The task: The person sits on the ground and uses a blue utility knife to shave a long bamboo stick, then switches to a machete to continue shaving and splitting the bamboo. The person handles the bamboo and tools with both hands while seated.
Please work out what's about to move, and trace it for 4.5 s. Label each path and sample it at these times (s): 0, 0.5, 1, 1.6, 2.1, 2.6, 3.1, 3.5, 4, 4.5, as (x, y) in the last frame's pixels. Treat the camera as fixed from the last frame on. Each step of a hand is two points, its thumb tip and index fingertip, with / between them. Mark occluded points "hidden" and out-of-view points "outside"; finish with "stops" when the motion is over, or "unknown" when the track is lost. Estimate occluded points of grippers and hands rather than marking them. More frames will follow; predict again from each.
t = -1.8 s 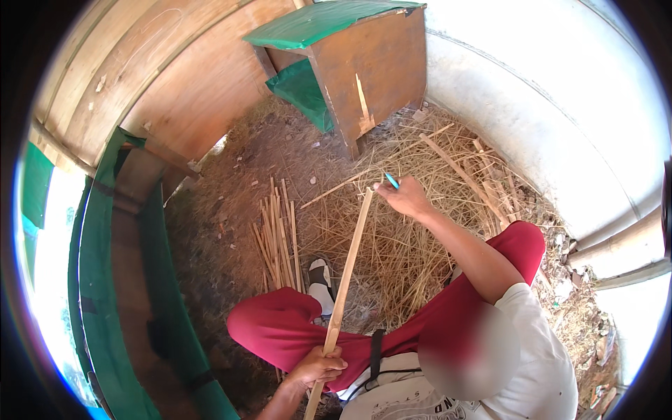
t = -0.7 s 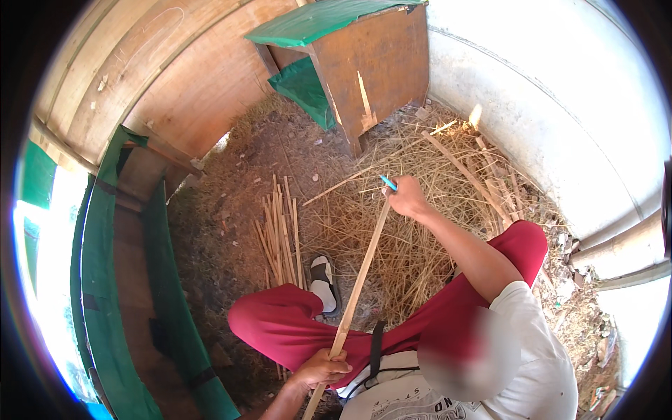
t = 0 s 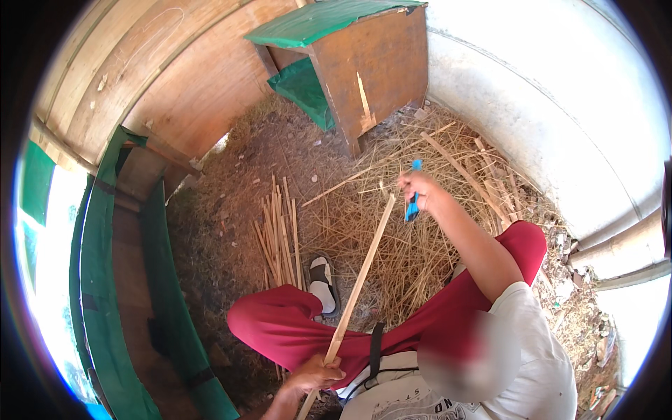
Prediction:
long bamboo strip: (343, 320) (319, 306) (321, 241) (311, 177) (326, 115) (339, 113) (364, 110) (363, 119) (382, 129) (351, 167)
blue utility knife: (414, 193) (398, 179) (410, 166) (401, 168) (394, 182) (382, 190) (388, 181) (383, 184) (383, 182) (387, 187)
left hand: (346, 374)/(324, 370) (330, 364)/(307, 357) (312, 291)/(293, 290) (251, 212)/(248, 213) (367, 241)/(356, 220) (364, 239)/(365, 226) (356, 234)/(361, 229) (357, 233)/(352, 235) (354, 236)/(340, 233) (365, 260)/(351, 279)
right hand: (402, 174)/(401, 179) (396, 191)/(412, 192) (390, 173)/(392, 155) (394, 174)/(394, 172) (368, 176)/(368, 179) (359, 179)/(357, 182) (362, 187)/(362, 184) (358, 191)/(359, 188) (360, 182)/(359, 179) (385, 186)/(393, 189)

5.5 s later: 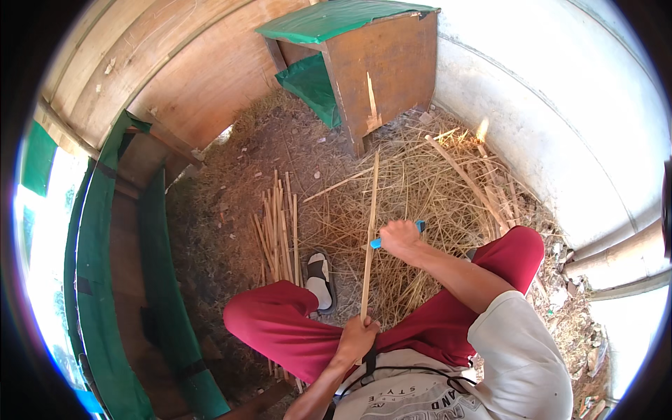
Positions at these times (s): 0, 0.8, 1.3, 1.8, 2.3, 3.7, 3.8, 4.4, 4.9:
long bamboo strip: (371, 236) (364, 226) (371, 218) (368, 215) (353, 209) (355, 184) (355, 181) (351, 193) (355, 225)
blue utility knife: (393, 236) (384, 234) (374, 238) (383, 228) (382, 232) (379, 204) (380, 204) (381, 235) (380, 229)
left hand: (377, 324)/(368, 329) (369, 327)/(353, 330) (367, 335)/(351, 334) (371, 335)/(355, 334) (366, 314)/(363, 319) (380, 298)/(383, 302) (378, 294)/(375, 304) (382, 300)/(366, 309) (378, 325)/(370, 326)
right hand: (389, 240)/(394, 242) (385, 244)/(392, 242) (380, 257)/(401, 249) (394, 232)/(396, 234) (387, 238)/(398, 237) (363, 215)/(364, 217) (364, 213)/(365, 215) (388, 242)/(395, 242) (381, 233)/(385, 236)

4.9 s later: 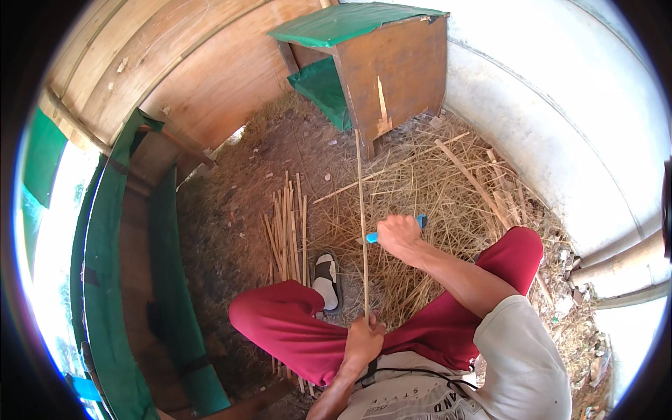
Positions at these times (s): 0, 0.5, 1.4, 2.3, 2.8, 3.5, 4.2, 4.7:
long bamboo strip: (363, 226) (376, 249) (335, 213) (350, 211) (391, 176) (383, 181) (395, 164) (403, 160)
blue utility knife: (388, 231) (385, 247) (416, 346) (433, 341) stops
machete: hidden hidden hidden hidden hidden (488, 363) (545, 326) (526, 195)
left hand: (382, 326)/(374, 326) (378, 347)/(360, 344) (319, 310)/(317, 312) (276, 194)/(258, 186) (306, 129)/(289, 117) (326, 96)/(333, 88) (406, 83)/(400, 74) (382, 31)/(385, 65)
right hand: (389, 235)/(393, 238) (391, 257)/(403, 253) (417, 353)/(419, 339) (475, 357)/(493, 349) (468, 364)/(483, 359) (489, 362)/(489, 367) (542, 331)/(540, 334) (531, 213)/(529, 210)

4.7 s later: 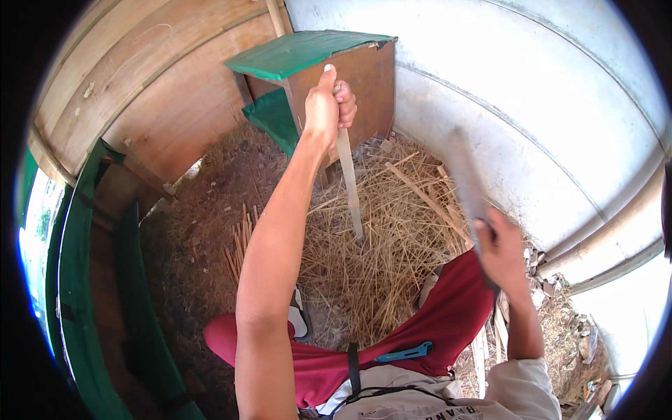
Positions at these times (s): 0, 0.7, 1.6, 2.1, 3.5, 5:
long bamboo strip: (351, 187) (349, 191) (345, 189) (346, 190) (361, 186) (324, 180)
machete: (474, 205) (365, 206) (361, 180) (368, 223) (370, 243) (396, 206)
left hand: (328, 66)/(331, 99) (328, 74)/(321, 99) (330, 77)/(323, 103) (326, 76)/(318, 102) (332, 72)/(327, 97) (293, 74)/(284, 86)
right hand: (480, 221)/(478, 218) (371, 216)/(373, 211) (366, 192)/(369, 189) (373, 230)/(375, 228) (372, 258)/(373, 258) (396, 205)/(400, 208)

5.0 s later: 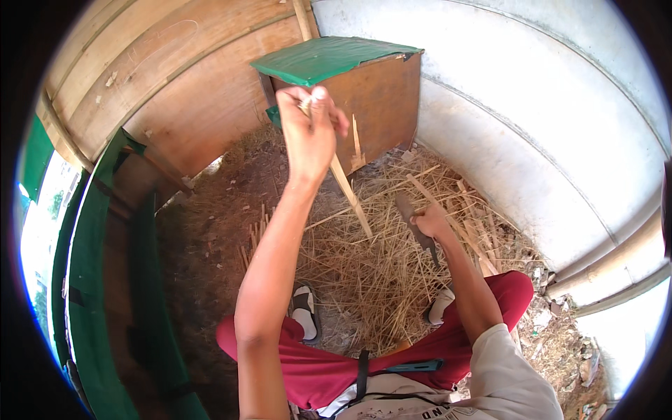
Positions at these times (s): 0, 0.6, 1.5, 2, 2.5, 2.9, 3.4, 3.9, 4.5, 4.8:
long bamboo strip: (350, 194) (370, 194) (371, 210) (369, 206) (373, 207) (369, 212) (371, 212) (373, 205) stops
machete: (414, 219) (387, 198) (380, 225) (385, 220) (389, 213) (391, 211) (396, 221) stops
left hand: (324, 88)/(314, 99) (359, 88)/(367, 109) (359, 109)/(367, 125) (365, 102)/(373, 120) (381, 102)/(389, 121) (381, 99)/(390, 118) (383, 101)/(391, 120) (380, 96)/(389, 115) (371, 95)/(381, 113) (366, 96)/(376, 115)
right hand: (413, 218)/(417, 221) (393, 209)/(399, 211) (383, 232)/(384, 227) (387, 229)/(396, 232) (392, 222)/(403, 228) (395, 221)/(404, 225) (402, 235)/(412, 238) (403, 245)/(409, 245) stops

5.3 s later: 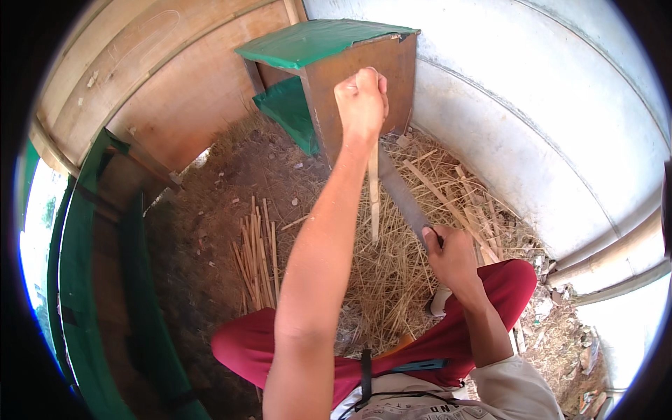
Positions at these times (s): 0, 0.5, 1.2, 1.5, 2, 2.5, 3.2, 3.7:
long bamboo strip: (375, 199) (382, 196) (368, 199) (368, 200) (369, 201) (359, 202) (355, 205) (361, 202)
machete: (410, 207) (404, 188) (378, 168) (376, 198) (377, 196) (384, 244) (378, 239) (387, 251)
left hand: (370, 72)/(380, 92) (376, 73)/(383, 93) (339, 78)/(350, 97) (337, 82)/(347, 101) (338, 78)/(347, 96) (300, 89)/(313, 104) (289, 100)/(307, 112) (297, 97)/(312, 110)
right hand: (427, 231)/(434, 244) (415, 206)/(422, 219) (386, 198)/(391, 208) (386, 222)/(392, 230) (386, 225)/(390, 229) (392, 264)/(396, 267) (380, 254)/(385, 258) (388, 273)/(395, 277)

